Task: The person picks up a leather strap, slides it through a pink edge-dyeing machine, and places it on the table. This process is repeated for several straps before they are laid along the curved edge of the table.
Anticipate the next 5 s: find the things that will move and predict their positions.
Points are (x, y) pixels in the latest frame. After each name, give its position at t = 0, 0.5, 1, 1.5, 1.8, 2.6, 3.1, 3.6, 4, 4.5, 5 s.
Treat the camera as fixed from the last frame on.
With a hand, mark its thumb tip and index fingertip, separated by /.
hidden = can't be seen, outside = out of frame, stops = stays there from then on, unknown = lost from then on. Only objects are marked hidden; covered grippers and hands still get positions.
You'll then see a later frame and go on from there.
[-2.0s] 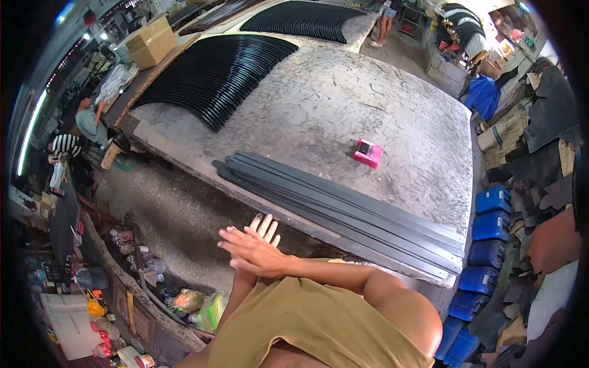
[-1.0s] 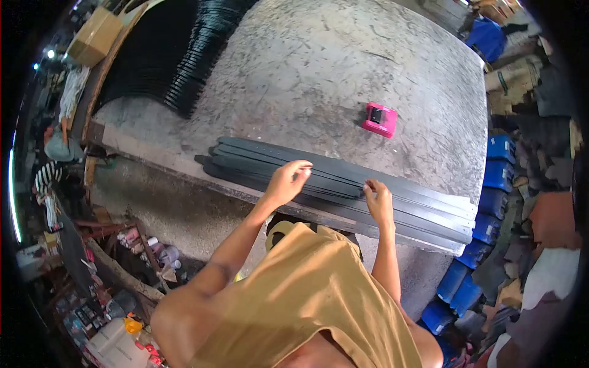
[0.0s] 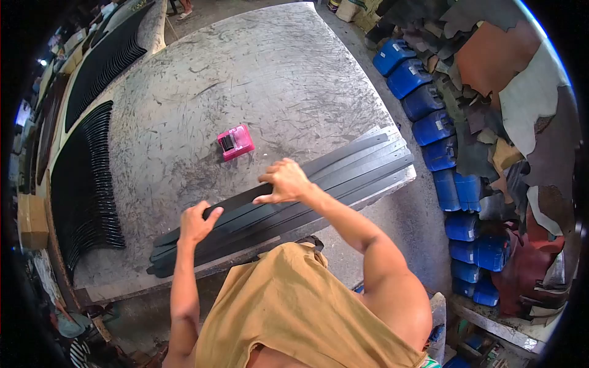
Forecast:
black leather strap: (262, 191) (248, 191) (251, 131) (244, 106) (252, 114) (253, 121) (259, 118) (334, 106) (327, 124) (305, 133) (304, 128)
left hand: (221, 209)/(207, 214) (217, 207)/(203, 215) (135, 206)/(153, 222) (227, 129)/(221, 128) (229, 133)/(224, 133) (218, 142)/(217, 139) (218, 145)/(215, 142) (209, 165)/(203, 160) (243, 140)/(239, 138) (240, 154)/(233, 129) (216, 182)/(199, 175)
right hand: (259, 205)/(266, 182) (266, 187)/(252, 170) (295, 121)/(287, 108) (246, 132)/(260, 138) (252, 141)/(265, 145) (254, 144)/(266, 148) (257, 141)/(269, 146) (406, 83)/(400, 67) (279, 135)/(275, 114) (266, 147)/(251, 131) (261, 139)/(248, 131)

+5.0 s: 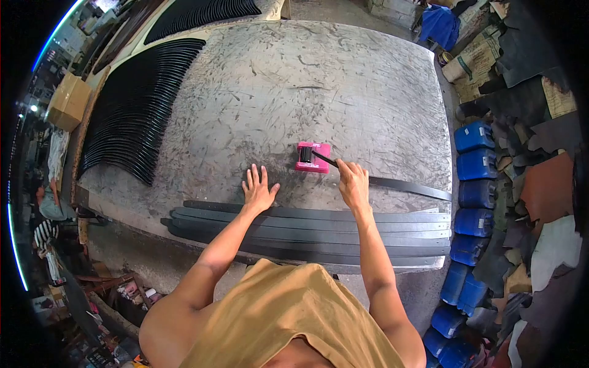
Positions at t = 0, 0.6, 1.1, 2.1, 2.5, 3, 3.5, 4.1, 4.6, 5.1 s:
black leather strap: (382, 182) (380, 170) (372, 172) (360, 163) (360, 163) (270, 152) (190, 163) (344, 126) (412, 137) (453, 147)
left hand: (277, 184)/(263, 167) (316, 150)/(318, 147) (304, 154)/(301, 152) (268, 155)/(266, 150) (283, 155)/(283, 151) (177, 157)/(175, 154) (97, 185)/(95, 181) (191, 168)/(190, 160) unknown
right hand: (344, 175)/(337, 161) (340, 159)/(329, 148) (322, 161)/(316, 151) (320, 165)/(311, 150) (321, 165)/(311, 148) (325, 165)/(312, 148) (297, 161)/(286, 146) (537, 142)/(533, 126) unknown

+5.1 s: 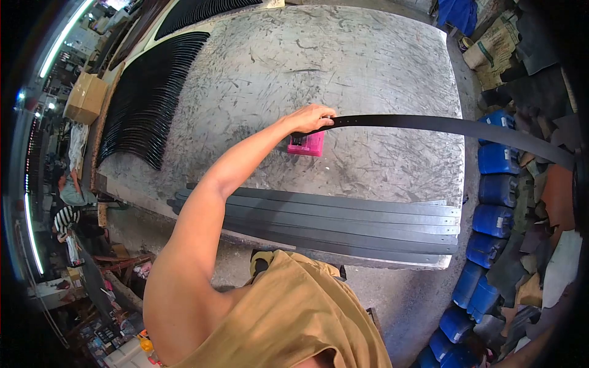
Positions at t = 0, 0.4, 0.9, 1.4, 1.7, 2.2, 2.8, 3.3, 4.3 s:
black leather strap: (446, 124) (426, 144) (345, 132) (223, 132) (157, 140) (123, 146) (309, 34) (338, 34) (319, 33)
left hand: (333, 124)/(333, 119) (302, 131)/(303, 127) (233, 137)/(233, 134) (176, 144)/(176, 143) (142, 154)/(142, 151) (87, 176)/(87, 173) (243, 79)/(246, 81) (234, 107)/(237, 104) (288, 86)/(284, 78)

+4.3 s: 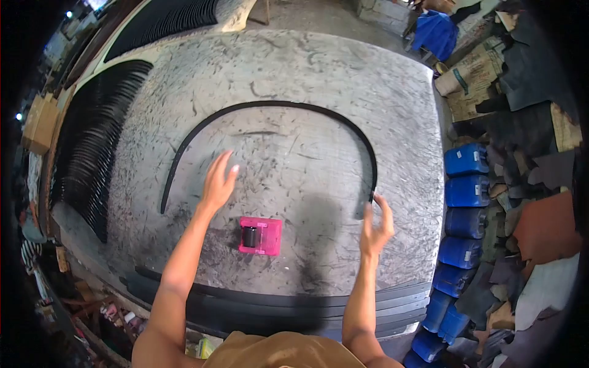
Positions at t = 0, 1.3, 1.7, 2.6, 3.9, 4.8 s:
black leather strap: (281, 103) (299, 39) (274, 38) (281, 36) (284, 43) (284, 43)
black leather strap: (290, 300) (290, 300) (290, 300) (290, 300) (290, 300) (263, 310)
left hand: (234, 166)/(230, 152) (276, 61)/(261, 49) (266, 57)/(252, 46) (202, 56)/(191, 49) (247, 310)/(241, 295) (244, 324)/(232, 313)
right hand: (363, 206)/(376, 194) (392, 75)/(407, 73) (282, 51)/(292, 40) (286, 51)/(300, 39) (300, 311)/(306, 298) (272, 320)/(281, 313)

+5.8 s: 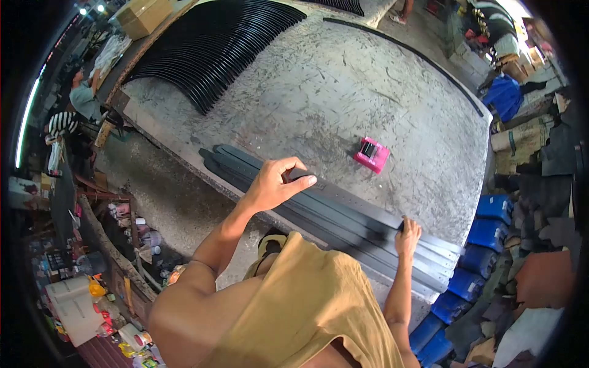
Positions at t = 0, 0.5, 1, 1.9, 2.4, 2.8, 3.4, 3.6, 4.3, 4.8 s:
black leather strap: (359, 204) (355, 203) (340, 194) (386, 199) (387, 211) (398, 241) (445, 232) (404, 197) (421, 139) (423, 151)
left hand: (312, 181)/(301, 180) (296, 176)/(295, 165) (274, 172)/(272, 171) (315, 192)/(321, 180) (310, 191)/(315, 183) (337, 194)/(338, 187) (340, 289)/(335, 285) (236, 185)/(258, 201) (384, 146)/(368, 139) (380, 150)/(374, 145)
right hand: (402, 232)/(404, 216) (387, 225)/(388, 207) (328, 204)/(338, 188) (351, 212)/(357, 198) (345, 209)/(349, 206) (385, 240)/(398, 228) (443, 235)/(450, 216) (419, 213)/(425, 200) (409, 184)/(412, 185) (410, 189)/(410, 189)

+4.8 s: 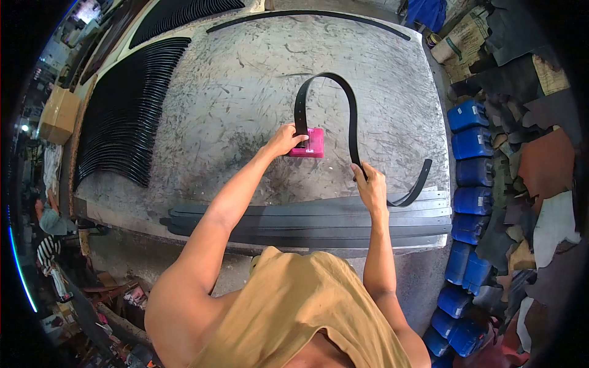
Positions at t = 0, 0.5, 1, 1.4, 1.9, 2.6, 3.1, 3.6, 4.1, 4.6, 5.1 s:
black leather strap: (353, 115) (357, 115) (315, 133) (316, 122) (467, 166) (397, 171) (375, 167) (370, 160) (377, 148) stops
left hand: (309, 137)/(302, 134) (308, 136)/(299, 132) (280, 114)/(287, 121) (233, 114)/(244, 127) (288, 191)/(289, 171) (321, 155)/(322, 150) (304, 164)/(310, 137) (272, 178)/(255, 164) (316, 134)/(317, 130) (315, 137)/(315, 135) (320, 139)/(322, 136)
right hand: (354, 166)/(356, 162) (354, 165)/(357, 167) (334, 169)/(340, 176) (350, 166)/(353, 168) (519, 168)/(523, 144) (355, 172)/(352, 148) (340, 166)/(330, 149) (337, 159)/(325, 143) (340, 141)/(328, 132) (340, 144)/(327, 134) (343, 146)/(332, 135)

